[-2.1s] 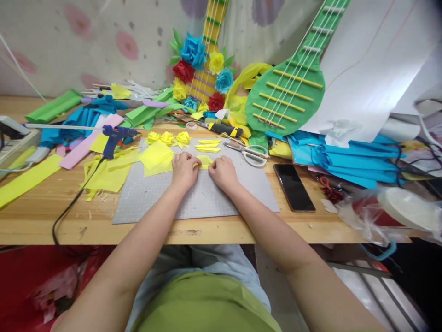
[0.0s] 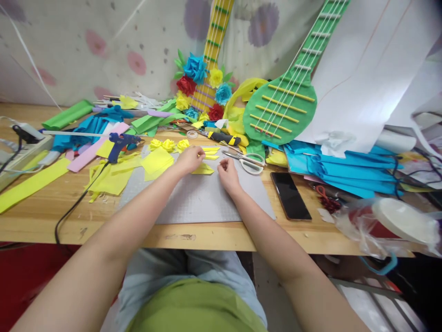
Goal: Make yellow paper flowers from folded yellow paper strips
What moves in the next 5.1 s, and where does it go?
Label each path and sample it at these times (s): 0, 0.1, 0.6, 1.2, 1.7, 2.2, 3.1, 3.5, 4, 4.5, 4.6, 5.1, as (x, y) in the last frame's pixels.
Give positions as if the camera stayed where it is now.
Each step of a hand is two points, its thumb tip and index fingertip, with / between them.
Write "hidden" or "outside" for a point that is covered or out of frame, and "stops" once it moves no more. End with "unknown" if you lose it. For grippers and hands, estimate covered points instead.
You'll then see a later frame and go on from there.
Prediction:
yellow paper folded into a strip: (204, 170) (204, 170) (201, 177) (200, 180) (202, 183) (202, 162) (202, 166) (202, 169) stops
left hand: (203, 157)/(204, 157) (207, 160)/(207, 159) (206, 171)/(208, 169) (203, 175)/(206, 174) (197, 179)/(203, 177) (199, 160)/(199, 154) (192, 170)/(198, 158) (193, 171)/(200, 167) (196, 174)/(196, 165) (195, 172)/(194, 166) stops
right hand: (220, 167)/(220, 163) (222, 166)/(222, 162) (221, 166)/(222, 161) (221, 167)/(223, 162) (221, 167)/(223, 162) (213, 170)/(216, 161) (214, 169)/(208, 166) (211, 174)/(206, 166) stops

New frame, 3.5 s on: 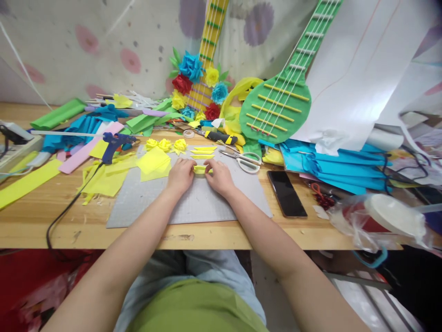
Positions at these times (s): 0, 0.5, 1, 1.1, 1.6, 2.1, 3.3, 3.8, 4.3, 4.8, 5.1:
left hand: (190, 171)/(197, 166) (193, 174)/(193, 164) (192, 172)/(191, 165) (191, 172)/(191, 165) (190, 173)/(191, 168) (194, 172)/(194, 173) (197, 168)/(194, 168) (193, 176)/(196, 174) (195, 175)/(196, 168) (203, 175)/(200, 175) (205, 175)/(204, 175)
right hand: (209, 173)/(203, 165) (206, 174)/(206, 163) (205, 172)/(207, 161) (205, 172)/(206, 161) (206, 172)/(206, 164) (204, 172)/(204, 171) (208, 172)/(205, 168) (204, 175)/(203, 172) (205, 173)/(204, 170) (206, 168)/(210, 164) (209, 164)/(214, 159)

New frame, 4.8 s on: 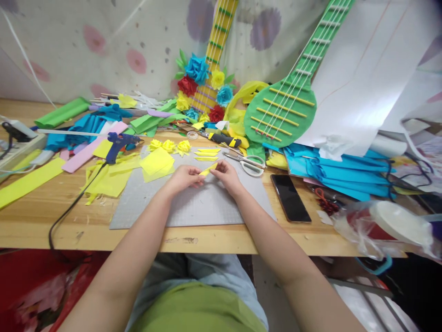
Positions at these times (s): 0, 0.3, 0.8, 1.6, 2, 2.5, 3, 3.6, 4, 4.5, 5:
left hand: (208, 177)/(205, 177) (210, 178)/(209, 178) (215, 165)/(212, 169) (215, 173)/(210, 172) (215, 171)/(212, 172) (214, 167)/(208, 172) (214, 169)/(208, 172) (212, 176)/(210, 174) (213, 177)/(210, 176) (210, 174)/(208, 172) (211, 175)/(208, 172)
right hand: (211, 170)/(215, 166) (214, 166)/(218, 162) (211, 159)/(218, 157) (213, 160)/(219, 156) (212, 160)/(219, 155) (212, 159)/(220, 156) (213, 158)/(217, 156) (219, 155)/(219, 154) (222, 154)/(223, 155) (209, 166)/(215, 156) (221, 155)/(226, 154)

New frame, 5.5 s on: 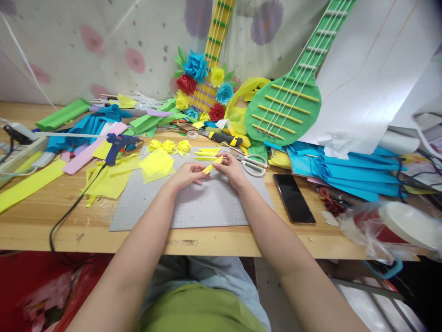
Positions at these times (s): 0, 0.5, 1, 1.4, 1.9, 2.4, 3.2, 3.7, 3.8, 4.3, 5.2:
yellow paper square: hidden hidden hidden hidden hidden hidden (161, 163) (162, 165) (166, 163) (194, 172) (196, 174)
yellow paper square: (157, 164) (157, 164) (157, 164) (157, 164) (157, 164) (157, 164) (159, 159) (158, 162) (162, 160) (194, 169) (209, 153)
left hand: (211, 175)/(211, 172) (215, 170)/(210, 175) (213, 171)/(209, 175) (206, 163)/(204, 168) (202, 159)/(199, 163) (178, 152)/(177, 154) (155, 163)/(156, 159) (159, 155)/(157, 153) (169, 157)/(168, 155) (194, 177)/(194, 165) (188, 170)/(185, 162)
right hand: (213, 165)/(216, 157) (211, 163)/(216, 157) (215, 161)/(220, 155) (218, 157)/(226, 155) (220, 156)/(227, 156) (221, 156)/(226, 155) (222, 155)/(225, 153) (222, 149)/(224, 146) (222, 152)/(223, 147) (204, 172)/(200, 166) (222, 157)/(224, 157)

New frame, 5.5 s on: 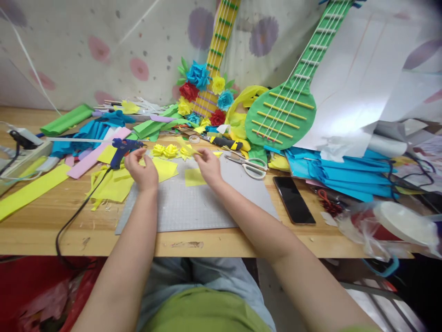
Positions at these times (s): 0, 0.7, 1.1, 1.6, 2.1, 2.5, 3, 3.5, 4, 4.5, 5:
yellow paper square: (195, 177) (195, 177) (201, 177) (204, 174) stops
yellow paper square: (185, 148) (156, 167) stops
left hand: (146, 158)/(146, 151) (185, 173)/(189, 171) (195, 177)/(195, 168) (195, 180)/(200, 174) (199, 175)/(199, 175) (198, 174)/(196, 177) (196, 175)/(191, 176) (196, 173)/(191, 177) (196, 173)/(191, 176) (198, 173)/(199, 173) (205, 177)/(199, 173)
right hand: (195, 155)/(194, 154) (205, 183)/(199, 173) (210, 182)/(207, 175) (212, 178)/(209, 171) (224, 179)/(212, 167) (218, 176)/(215, 168) (217, 174)/(217, 167) (217, 173)/(216, 166) (216, 173)/(214, 172) (214, 172)/(214, 172) (208, 177)/(214, 171)

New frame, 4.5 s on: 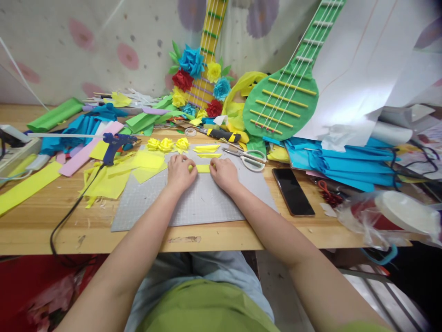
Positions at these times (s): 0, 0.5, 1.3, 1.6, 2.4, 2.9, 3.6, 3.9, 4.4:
left hand: (195, 167)/(195, 167) (201, 171)/(196, 167) (197, 171)/(194, 166) (185, 168)/(189, 163) (197, 170)/(195, 166) (193, 170)/(195, 169) (199, 166)/(190, 151) (192, 162)/(184, 150) (195, 171)/(193, 155)
right hand: (211, 166)/(211, 165) (204, 171)/(211, 164) (207, 169)/(203, 169) (208, 170)/(203, 169) (207, 172)/(201, 168) (208, 172)/(202, 166) (211, 165)/(204, 164) (206, 170)/(201, 172) (210, 168)/(205, 169)

